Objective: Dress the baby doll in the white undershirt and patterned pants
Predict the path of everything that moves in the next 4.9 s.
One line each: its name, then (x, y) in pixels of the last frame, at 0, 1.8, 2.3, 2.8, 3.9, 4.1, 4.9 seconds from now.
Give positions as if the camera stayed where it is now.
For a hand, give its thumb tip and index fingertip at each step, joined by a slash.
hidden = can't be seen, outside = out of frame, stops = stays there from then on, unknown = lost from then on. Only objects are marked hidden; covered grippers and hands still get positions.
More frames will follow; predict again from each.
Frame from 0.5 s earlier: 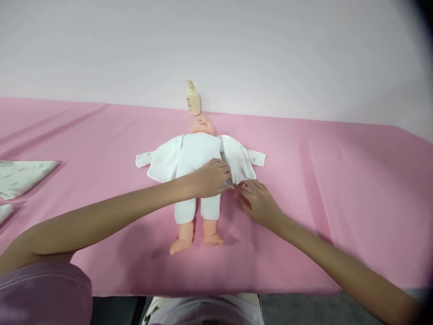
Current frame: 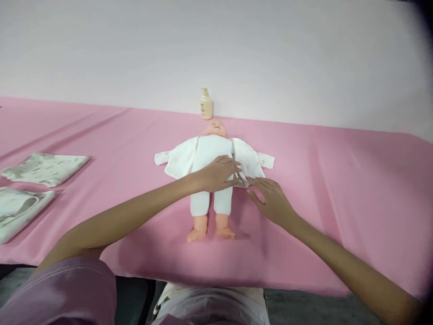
patterned baby pants: (46, 169) hidden hidden hidden outside outside outside
right hand: (251, 191)/(245, 181) outside outside outside outside outside outside

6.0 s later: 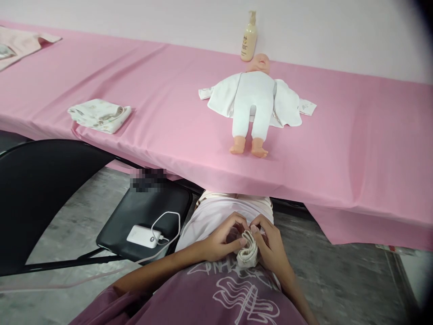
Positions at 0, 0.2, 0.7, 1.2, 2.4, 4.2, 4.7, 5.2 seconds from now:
patterned baby pants: (248, 250) (247, 250) (249, 254) (249, 256) (253, 245) (310, 239) (289, 227) (279, 225)
left hand: (247, 244)/(248, 232) (248, 243)/(247, 233) (254, 246)/(251, 239) (253, 250)/(247, 245) (247, 233)/(245, 231) (285, 245)/(277, 226) (265, 215)/(266, 211) (259, 224)/(258, 211)
right hand: (251, 226)/(251, 234) (251, 226)/(251, 233) (257, 226)/(257, 237) (255, 226)/(259, 237) (256, 244)/(254, 241) unknown

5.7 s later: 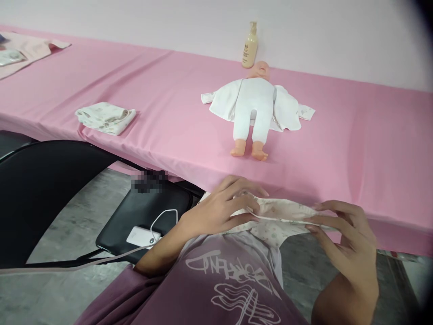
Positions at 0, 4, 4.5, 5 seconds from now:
patterned baby pants: (279, 219) (260, 236) (254, 234) (262, 235)
left hand: (259, 220)/(259, 214) (270, 237)/(276, 230) (280, 236)/(275, 214) (264, 244)/(259, 218)
right hand: (311, 222)/(310, 222) (271, 266)/(272, 252) (260, 284)/(253, 245) (261, 260)/(265, 247)

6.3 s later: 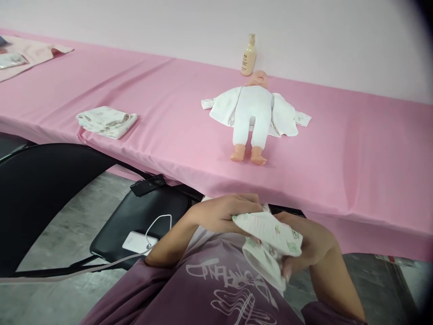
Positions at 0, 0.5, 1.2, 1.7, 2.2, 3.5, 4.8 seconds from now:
patterned baby pants: (267, 241) (273, 237) (277, 207) (276, 151) (264, 166) (256, 168) (262, 163)
left hand: (262, 255)/(261, 238) (246, 282)/(249, 245) (269, 249)/(273, 211) (260, 124)/(256, 133) (242, 142)/(241, 143) (232, 147)/(235, 150) (262, 124)/(254, 125)
right hand: (287, 292)/(272, 266) (302, 273)/(272, 239) (284, 225)/(276, 203) (271, 123)/(276, 133) (254, 142)/(257, 149) (245, 153)/(249, 141) (266, 144)/(265, 141)

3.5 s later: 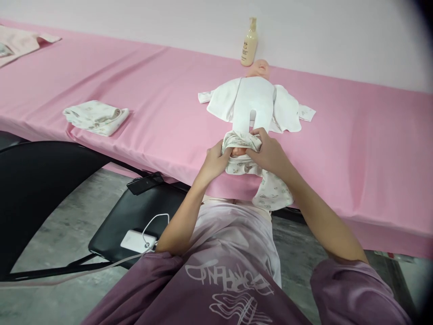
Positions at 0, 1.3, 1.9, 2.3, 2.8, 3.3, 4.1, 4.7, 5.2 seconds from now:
patterned baby pants: (256, 167) (262, 161) (262, 159) (263, 158) (262, 157) (260, 153) (257, 151) (255, 149) (254, 148)
left hand: (230, 145)/(234, 147) (263, 119)/(254, 121) (272, 130)/(260, 131) (261, 142)/(265, 133) (265, 135)/(267, 128) (265, 130)/(271, 123) (268, 133)/(279, 125) (265, 137)/(274, 132) (267, 131)/(276, 124)
right hand: (244, 151)/(248, 137) (267, 142)/(266, 137) (274, 137)/(270, 142) (268, 140)/(263, 136) (270, 139)/(266, 137) (268, 140)/(262, 137) (269, 148)/(264, 142) (266, 149)/(260, 139) (267, 155)/(258, 141)

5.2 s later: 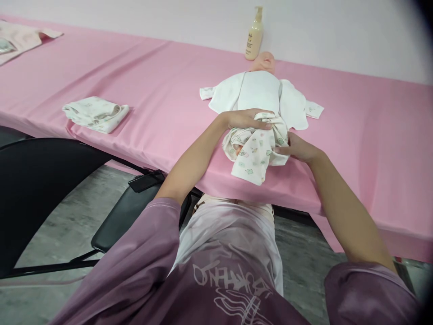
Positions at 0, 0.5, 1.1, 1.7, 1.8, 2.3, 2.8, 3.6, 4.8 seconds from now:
left hand: (272, 129)/(281, 121) (266, 138)/(271, 137) (271, 132)/(275, 132) (273, 131)/(278, 130) (273, 131)/(279, 129) (268, 136)/(276, 131) (270, 136)/(280, 129) (269, 137)/(272, 135) (268, 136)/(272, 136)
right hand: (272, 155)/(262, 139) (278, 138)/(268, 127) (278, 142)/(267, 126) (274, 145)/(265, 129) (272, 150)/(263, 136) (271, 142)/(266, 128) (272, 145)/(266, 138) (279, 129)/(270, 129) (280, 141)/(278, 143)

